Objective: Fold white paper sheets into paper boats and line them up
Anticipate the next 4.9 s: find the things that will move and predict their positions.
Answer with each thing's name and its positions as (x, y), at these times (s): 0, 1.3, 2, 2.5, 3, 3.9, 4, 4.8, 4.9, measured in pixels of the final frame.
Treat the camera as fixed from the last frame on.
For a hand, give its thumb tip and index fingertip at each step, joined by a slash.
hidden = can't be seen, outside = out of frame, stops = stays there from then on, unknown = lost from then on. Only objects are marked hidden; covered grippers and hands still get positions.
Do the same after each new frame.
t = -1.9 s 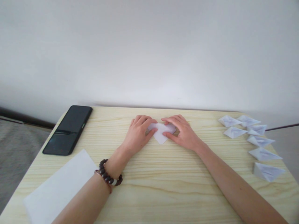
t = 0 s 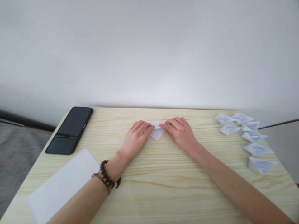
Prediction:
left hand: (151, 131)/(155, 128) (148, 136)/(151, 127) (147, 133)/(148, 129) (148, 130)/(147, 120) (151, 134)/(149, 123) (148, 129)/(149, 123) (146, 126)/(146, 122) (150, 130)/(147, 126) (150, 130)/(150, 128)
right hand: (165, 128)/(160, 126) (168, 133)/(160, 127) (165, 130)/(163, 128) (156, 131)/(156, 125) (158, 133)/(159, 131) (162, 127)/(164, 139) (165, 124)/(164, 136) (160, 133)/(160, 131) (160, 131)/(161, 133)

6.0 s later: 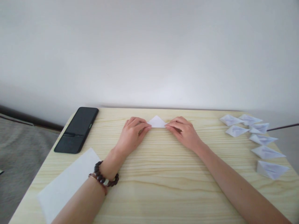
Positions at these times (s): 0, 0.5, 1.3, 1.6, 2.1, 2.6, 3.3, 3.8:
left hand: (149, 128)/(151, 127) (148, 127)/(151, 126) (147, 126)/(151, 124) (147, 126)/(151, 124) (146, 126)/(151, 123) (149, 133)/(156, 130) (147, 137)/(151, 131) (151, 139)/(158, 130)
right hand: (168, 127)/(165, 128) (167, 126)/(162, 123) (168, 125)/(163, 123) (168, 125)/(163, 123) (168, 125)/(163, 123) (165, 131)/(160, 130) (173, 133)/(166, 130) (171, 135)/(162, 131)

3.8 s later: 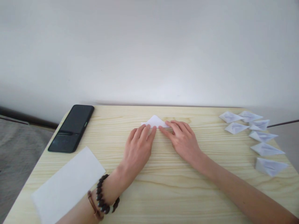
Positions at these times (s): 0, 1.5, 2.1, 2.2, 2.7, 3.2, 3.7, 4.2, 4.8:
folded white paper: (155, 123) (157, 123) (159, 128) (159, 128) (160, 131) (162, 129) (160, 130) (159, 131) (161, 128)
left hand: (148, 138)/(155, 128) (151, 128)/(150, 117) (151, 129)/(153, 128) (153, 131)/(154, 128) (158, 136)/(157, 133) (156, 134)/(155, 135) (157, 130)/(156, 130) (159, 133)/(159, 131) (157, 132)/(158, 131)
right hand: (169, 133)/(160, 129) (165, 131)/(163, 127) (166, 131)/(167, 120) (164, 134)/(164, 125) (164, 134)/(166, 134) (169, 130)/(169, 130) (168, 134)/(168, 130) (169, 135)/(166, 134) (171, 132)/(168, 125)

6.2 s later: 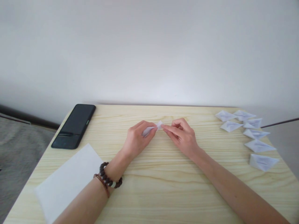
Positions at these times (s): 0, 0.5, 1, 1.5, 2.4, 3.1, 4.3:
folded white paper: (156, 128) (159, 127) (159, 126) (159, 129) (158, 125) (151, 137) (152, 140)
left hand: (154, 129)/(156, 128) (155, 133)/(160, 133) (150, 129)/(158, 129) (155, 133)/(160, 134) (152, 128)/(154, 122) (159, 132)/(158, 134) (161, 136)/(160, 139)
right hand: (167, 130)/(162, 128) (165, 132)/(161, 130) (166, 130)/(165, 130) (165, 134)/(164, 133) (169, 127)/(167, 122) (165, 136)/(162, 134) (165, 139)/(167, 147)

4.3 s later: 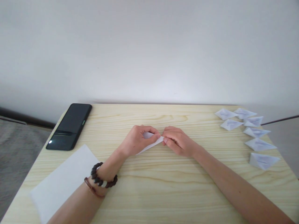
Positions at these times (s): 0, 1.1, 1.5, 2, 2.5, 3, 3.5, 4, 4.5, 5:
folded white paper: (150, 140) (148, 138) (156, 122) (160, 128) (161, 129) (163, 131) stops
left hand: (160, 135)/(159, 139) (157, 134)/(156, 137) (153, 128)/(148, 117) (156, 131)/(147, 129) (151, 127)/(149, 124) (152, 130)/(153, 129) (155, 132)/(157, 128) (155, 131)/(155, 129) (152, 129)/(152, 126) (153, 131)/(158, 131)
right hand: (164, 139)/(166, 147) (163, 139)/(167, 143) (173, 126)/(174, 133) (166, 132)/(164, 128) (166, 136)/(166, 134) (165, 136)/(159, 132) (165, 135)/(160, 132) (167, 135)/(160, 131) (167, 135)/(160, 131) (166, 136)/(161, 134)

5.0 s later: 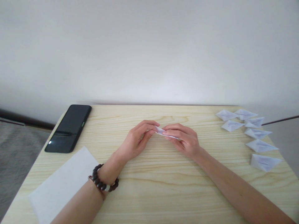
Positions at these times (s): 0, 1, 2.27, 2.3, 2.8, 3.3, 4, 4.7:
folded white paper: (164, 133) (164, 134) (166, 126) (166, 126) (163, 130) (160, 127) (160, 124) (159, 124)
left hand: (153, 133)/(159, 132) (157, 135)/(159, 135) (153, 130)/(154, 129) (153, 129)/(154, 129) (156, 132)/(153, 130) (152, 127)/(149, 128) (153, 128)/(152, 130) (152, 129)/(152, 130)
right hand: (167, 138)/(162, 136) (167, 138)/(162, 136) (167, 128)/(164, 127) (167, 128)/(164, 127) (166, 131)/(163, 130) (167, 131)/(163, 126) (170, 124)/(165, 124) (168, 124)/(166, 126)

